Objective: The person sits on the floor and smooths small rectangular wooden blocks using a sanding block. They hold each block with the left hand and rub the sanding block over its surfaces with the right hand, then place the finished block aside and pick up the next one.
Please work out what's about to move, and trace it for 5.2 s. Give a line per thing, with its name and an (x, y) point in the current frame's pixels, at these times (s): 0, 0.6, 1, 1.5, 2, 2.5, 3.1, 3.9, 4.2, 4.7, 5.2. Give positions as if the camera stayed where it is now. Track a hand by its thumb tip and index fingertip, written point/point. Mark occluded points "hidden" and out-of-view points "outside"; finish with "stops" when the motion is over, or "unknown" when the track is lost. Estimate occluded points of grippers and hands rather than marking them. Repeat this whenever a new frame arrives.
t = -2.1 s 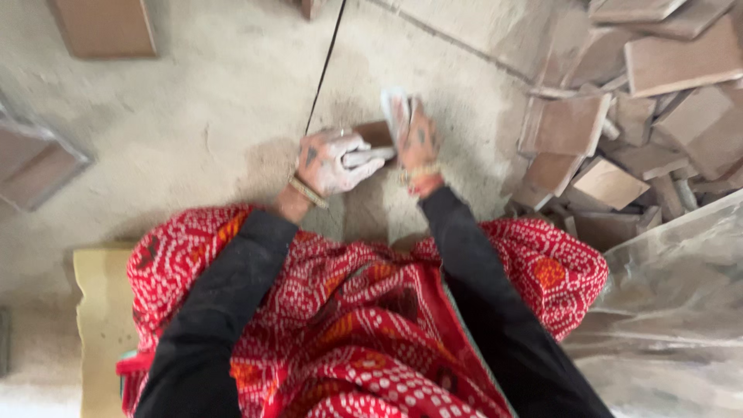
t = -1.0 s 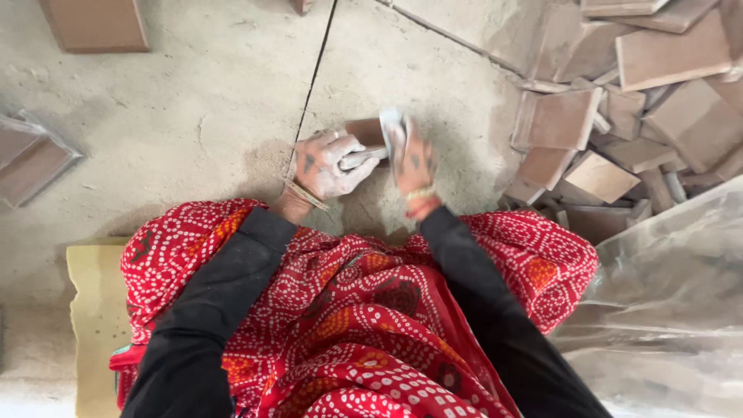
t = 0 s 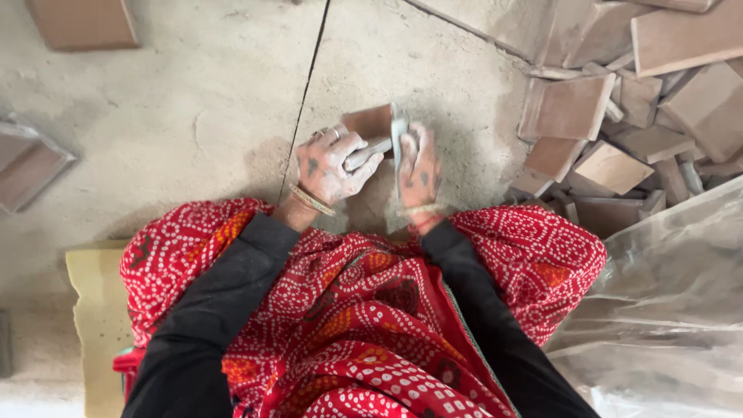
brown L-shaped block: (368, 137) (373, 132) (373, 128) (372, 130) (362, 133) (359, 135) (357, 133) (364, 133) (362, 134) (356, 128) (341, 138)
pale folded sanding pad: (398, 149) (402, 167) (401, 158) (392, 194) (387, 139) (384, 155) (365, 179) (375, 91) (384, 150) (410, 181) (374, 142)
left hand: (377, 152)/(359, 147) (384, 148)/(365, 149) (384, 150)/(368, 146) (375, 145)/(359, 144) (367, 148)/(349, 143) (359, 147)/(339, 142) (351, 141)/(334, 137) (367, 146)/(349, 136) (366, 151)/(351, 138) (331, 174)/(340, 150) (322, 122)/(279, 108)
right hand: (403, 140)/(409, 128) (414, 157)/(425, 156) (414, 142)/(427, 143) (402, 168)/(417, 163) (398, 112)/(400, 107) (391, 135)/(394, 121) (368, 172)/(393, 145) (378, 65)/(382, 36) (383, 142)/(397, 119) (418, 159)/(418, 158) (375, 131)/(386, 107)

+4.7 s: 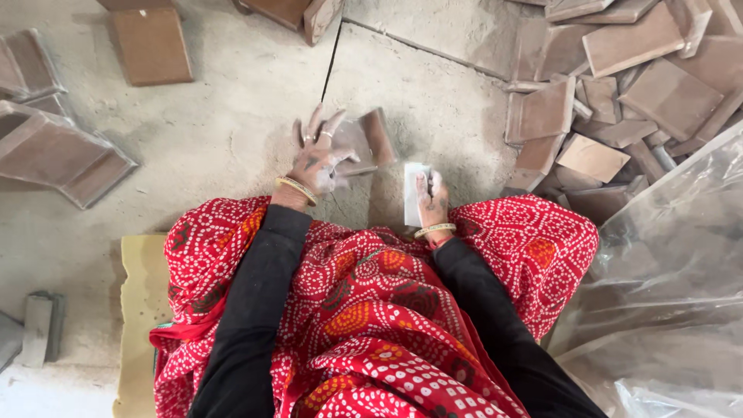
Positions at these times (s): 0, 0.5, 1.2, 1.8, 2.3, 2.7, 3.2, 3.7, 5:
brown L-shaped block: (362, 144) (351, 159) (351, 163) (355, 155) (353, 157) (355, 156) (358, 152) (358, 156) (359, 121)
pale folded sanding pad: (414, 193) (379, 159) (374, 137) (409, 192) (376, 121) (379, 126) (402, 208) (372, 111) (399, 147)
left hand: (342, 186)/(350, 163) (334, 144)/(298, 137) (340, 154)/(309, 150) (345, 135)/(313, 132) (347, 135)/(317, 134) (349, 136)/(321, 135) (350, 132)/(318, 127) (352, 139)/(327, 136) (365, 129)/(355, 112)
right hand: (419, 172)/(421, 173) (380, 148)/(388, 129) (378, 129)/(376, 103) (406, 173)/(404, 164) (378, 117)/(372, 92) (385, 124)/(375, 93) (404, 191)/(411, 179) (375, 103)/(366, 71) (393, 113)/(393, 134)

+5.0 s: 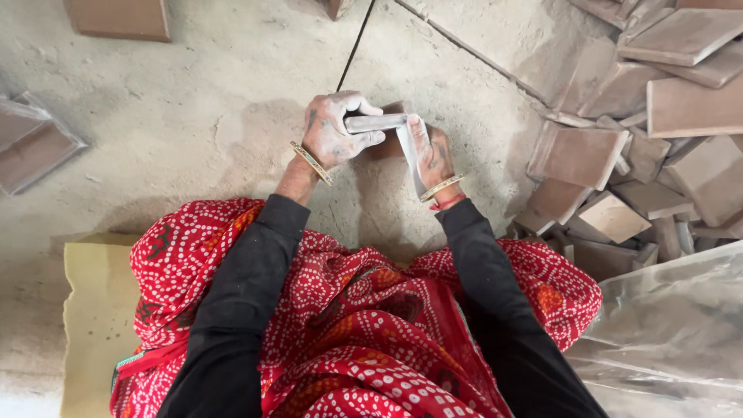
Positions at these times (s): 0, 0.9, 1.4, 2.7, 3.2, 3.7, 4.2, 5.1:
brown L-shaped block: (376, 125) (378, 131) (382, 132) (377, 130) (381, 130) (390, 133) (391, 130) (378, 159)
pale folded sanding pad: (411, 153) (410, 149) (407, 163) (407, 134) (406, 178) (430, 155) (423, 158) (391, 196)
left hand: (381, 136)/(373, 113) (388, 144)/(379, 119) (383, 143)/(376, 117) (386, 149)/(377, 125) (383, 144)/(375, 116) (399, 144)/(389, 122) (397, 139)/(387, 116) (396, 135)/(378, 126)
right hand: (414, 117)/(407, 135) (418, 135)/(418, 111) (410, 167)/(415, 138) (421, 113)/(419, 90) (417, 160)/(407, 157) (427, 136)/(449, 130) (417, 144)/(438, 123) (391, 177)/(402, 158)

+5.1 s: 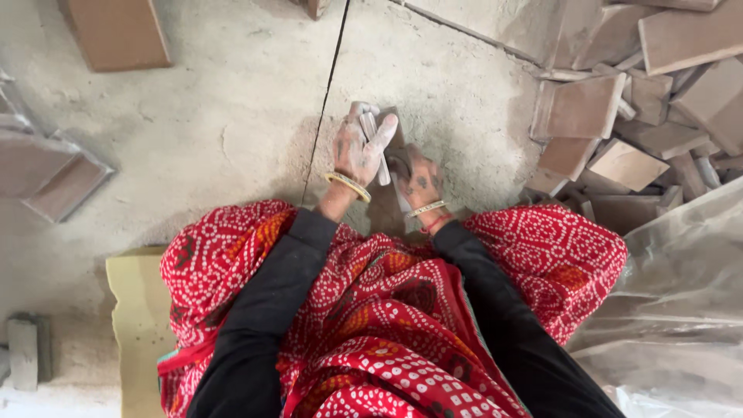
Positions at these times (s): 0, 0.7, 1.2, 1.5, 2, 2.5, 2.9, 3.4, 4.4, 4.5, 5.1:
brown L-shaped block: (378, 146) (378, 152) (368, 144) (361, 140) (372, 142) (377, 142) (374, 143) (376, 140) (368, 139) (367, 140) (348, 139)
pale folded sanding pad: (399, 183) (386, 150) (380, 140) (377, 139) (387, 148) (395, 157) (392, 145) (389, 140) (382, 130) (385, 138) (394, 163)
left hand: (392, 119)/(374, 116) (380, 132)/(380, 128) (373, 114)/(364, 115) (364, 107)/(356, 110) (373, 125)/(385, 110) (388, 113)/(374, 110) (385, 114)/(373, 109) (385, 110)/(371, 110) (377, 109)/(367, 108) (374, 120)/(358, 102) (338, 134)/(310, 113)
right hand: (396, 164)/(404, 145) (381, 184)/(382, 157) (375, 188)/(370, 152) (370, 183)/(371, 148) (364, 176)/(366, 142) (399, 201)/(382, 155) (378, 189)/(375, 139) (387, 189)/(374, 179) (383, 173)/(369, 131) (389, 176)/(375, 140) (389, 182)/(391, 152)

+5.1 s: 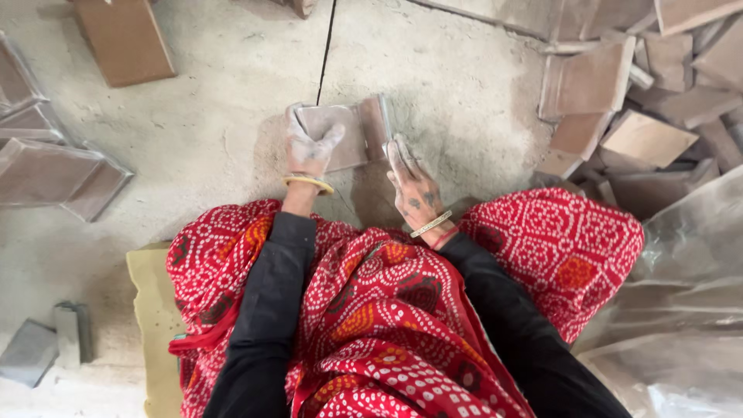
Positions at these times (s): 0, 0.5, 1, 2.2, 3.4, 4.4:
brown L-shaped block: (351, 134) (359, 137) (357, 132) (371, 127) (366, 131) (352, 132)
pale folded sanding pad: (395, 154) (398, 148) (395, 160) (417, 174) (383, 153) (352, 104)
left hand: (340, 130)/(313, 111) (356, 134)/(327, 110) (351, 126)/(326, 103) (356, 111)/(339, 98) (335, 105)/(335, 107) (324, 107)/(328, 112)
right hand: (392, 173)/(390, 143) (397, 172)/(392, 140) (394, 178)/(389, 149) (410, 180)/(421, 149) (381, 155)/(377, 131) (363, 134)/(357, 105)

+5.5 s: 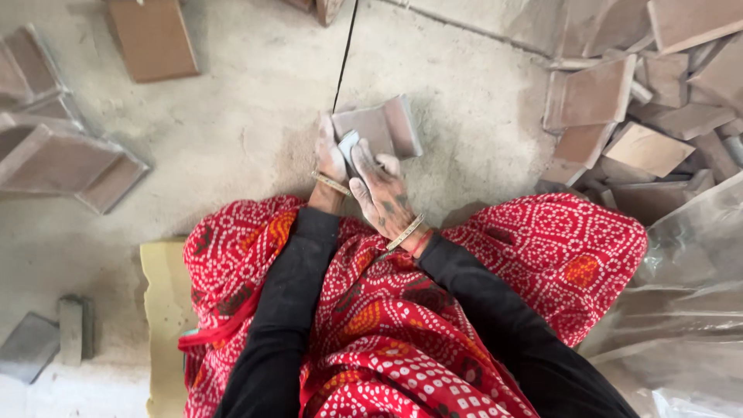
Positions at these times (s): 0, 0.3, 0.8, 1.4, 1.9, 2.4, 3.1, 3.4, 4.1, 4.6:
pale folded sanding pad: (351, 147) (370, 153) (357, 161) (341, 160) (348, 161) (389, 136) (389, 152) (386, 150) (376, 127) (376, 126)
left hand: (318, 114)/(354, 105) (332, 117)/(350, 99) (328, 124)/(331, 106) (306, 126)/(342, 119) (308, 132)/(343, 120) (323, 125)/(346, 117) (332, 118)/(358, 109) (364, 104)/(378, 94) (371, 126)/(372, 106) (368, 125)/(371, 111)
right hand: (360, 163)/(362, 132) (370, 183)/(376, 148) (372, 197)/(372, 157) (380, 191)/(358, 150) (384, 186)/(361, 151) (403, 176)/(393, 137) (397, 182)/(402, 148) (392, 174)/(387, 138) (392, 167)/(383, 132) (393, 165)/(385, 129)

